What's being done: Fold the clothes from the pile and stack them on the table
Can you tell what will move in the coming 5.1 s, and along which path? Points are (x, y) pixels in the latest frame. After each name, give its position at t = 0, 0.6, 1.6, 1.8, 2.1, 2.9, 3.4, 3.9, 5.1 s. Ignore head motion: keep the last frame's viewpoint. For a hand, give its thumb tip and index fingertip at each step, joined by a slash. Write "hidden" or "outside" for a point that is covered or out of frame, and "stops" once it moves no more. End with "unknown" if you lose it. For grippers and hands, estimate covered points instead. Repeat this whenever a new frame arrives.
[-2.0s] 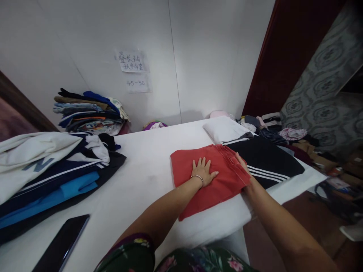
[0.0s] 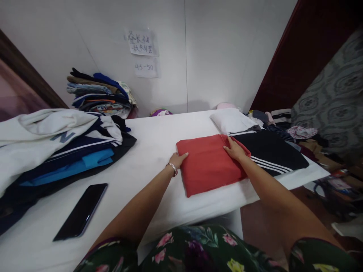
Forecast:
red shirt: (211, 162) (178, 167) stops
left hand: (189, 153)/(181, 152) (155, 157)/(147, 153) (154, 144)/(152, 144) (153, 145)/(154, 147) (155, 143)/(156, 144) (169, 155)/(167, 149) (169, 155)/(166, 149) (159, 161)/(154, 154) (152, 162)/(145, 157)
right hand: (224, 146)/(228, 137) (198, 147)/(199, 139) (170, 185)/(166, 170) (169, 185)/(166, 170) (168, 185)/(167, 170) (188, 145)/(192, 139) (189, 147)/(193, 142) (192, 165)/(194, 155) (214, 153)/(214, 153)

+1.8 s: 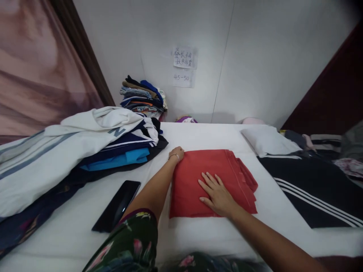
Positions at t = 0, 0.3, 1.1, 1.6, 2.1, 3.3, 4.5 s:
left hand: (184, 150)/(184, 152) (186, 149)/(186, 150) (200, 164)/(197, 157) (201, 164)/(196, 157) (190, 168)/(186, 160) (185, 169)/(177, 162) (185, 169)/(178, 162)
right hand: (201, 199)/(198, 181) (200, 199)/(198, 180) (220, 157)/(223, 152) (221, 160)/(225, 156) (226, 182)/(227, 170) (249, 173)/(248, 173) (232, 166)/(234, 165)

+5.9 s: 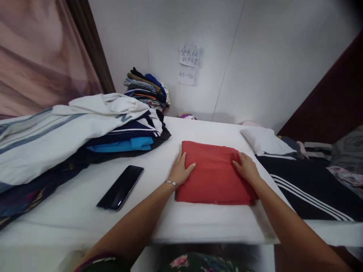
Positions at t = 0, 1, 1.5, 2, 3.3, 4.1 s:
left hand: (193, 163)/(185, 153) (184, 157)/(181, 154) (186, 161)/(181, 154) unknown
right hand: (234, 160)/(236, 152) (183, 155)/(185, 148) (183, 152)/(187, 146) (224, 155)/(226, 150) (260, 192)/(261, 183) (249, 179)/(257, 171)

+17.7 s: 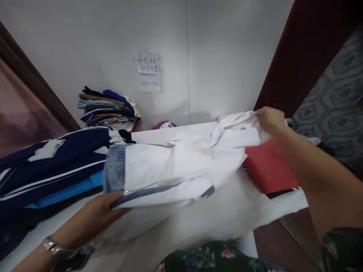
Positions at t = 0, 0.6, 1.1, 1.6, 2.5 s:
white jacket with denim trim: (187, 166) (193, 176) (198, 178) (187, 166) hidden
left hand: (129, 206)/(128, 206) (170, 218)/(169, 217) (142, 166)/(140, 169) (130, 136)/(123, 135) (145, 231)/(147, 211)
right hand: (259, 113)/(258, 119) (211, 164)/(211, 153) (235, 174)/(235, 169) (240, 182)/(241, 177) unknown

